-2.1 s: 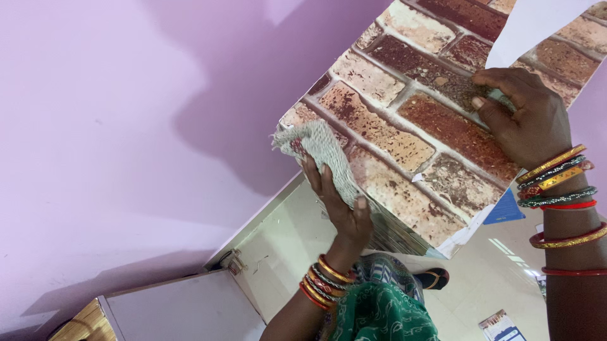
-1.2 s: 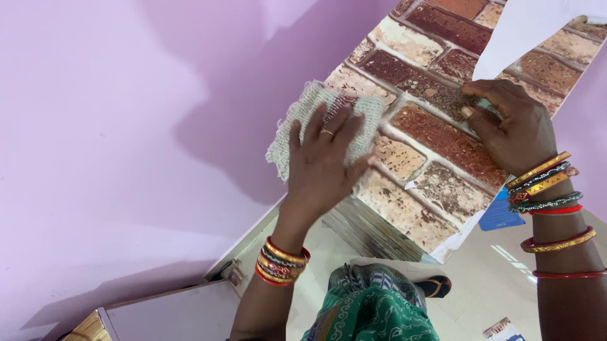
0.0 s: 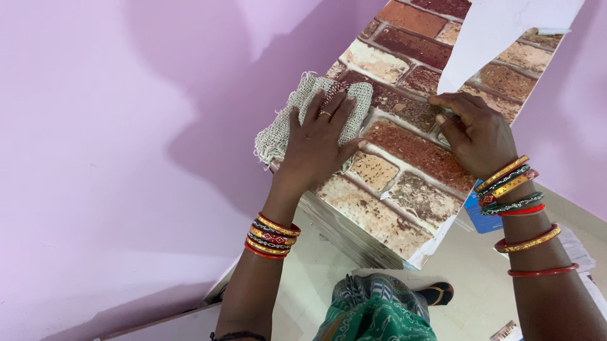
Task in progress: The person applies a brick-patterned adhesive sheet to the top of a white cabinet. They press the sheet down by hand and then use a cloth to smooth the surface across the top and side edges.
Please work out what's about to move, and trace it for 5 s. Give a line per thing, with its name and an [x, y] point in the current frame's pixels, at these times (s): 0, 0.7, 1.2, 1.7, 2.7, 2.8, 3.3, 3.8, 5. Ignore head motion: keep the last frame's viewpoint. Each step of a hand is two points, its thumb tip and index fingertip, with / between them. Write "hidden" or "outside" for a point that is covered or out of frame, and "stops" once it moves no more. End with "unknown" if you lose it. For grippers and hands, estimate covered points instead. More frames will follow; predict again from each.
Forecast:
grey woven cloth with red stripe: [313, 120] [370, 140] [346, 98] [392, 138] [387, 110] [430, 84] [448, 96] [442, 36] [400, 31]
left hand: [365, 146]/[352, 101] [406, 192]/[411, 138] [398, 137]/[391, 87] [425, 190]/[436, 133] [482, 216]/[447, 161] [483, 222]/[448, 166] [476, 210]/[458, 172] [466, 203]/[463, 175] [463, 209]/[461, 185]
right hand: [441, 119]/[434, 98] [450, 111]/[439, 93] [454, 98]/[455, 70] [472, 97]/[466, 68] [420, 140]/[410, 102] [450, 118]/[452, 83] [451, 153]/[426, 131] [435, 86]/[412, 62] [391, 70]/[367, 49]

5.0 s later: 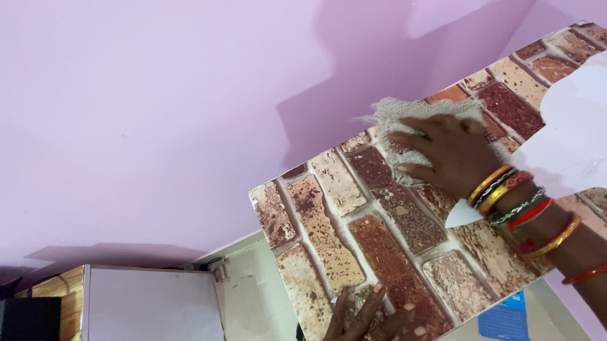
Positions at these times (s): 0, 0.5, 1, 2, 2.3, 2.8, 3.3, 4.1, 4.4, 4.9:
grey woven cloth with red stripe: [432, 137] [436, 230] [550, 213] [462, 257] [504, 203] [438, 220] [493, 116] [505, 101] [489, 133] [457, 179]
left hand: outside/[417, 328] outside/[401, 312] outside/[393, 309] outside/[371, 291] outside/[378, 291] outside/[377, 286] [391, 337]/[382, 288] [398, 336]/[399, 299] [400, 334]/[400, 298] outside/[401, 293]
right hand: [402, 174]/[392, 138] [405, 291]/[388, 237] [484, 247]/[482, 195] [459, 317]/[421, 262] [483, 246]/[460, 202] [412, 269]/[392, 220] [448, 142]/[444, 112] [453, 130]/[457, 98] [448, 165]/[446, 130] [444, 226]/[430, 186]

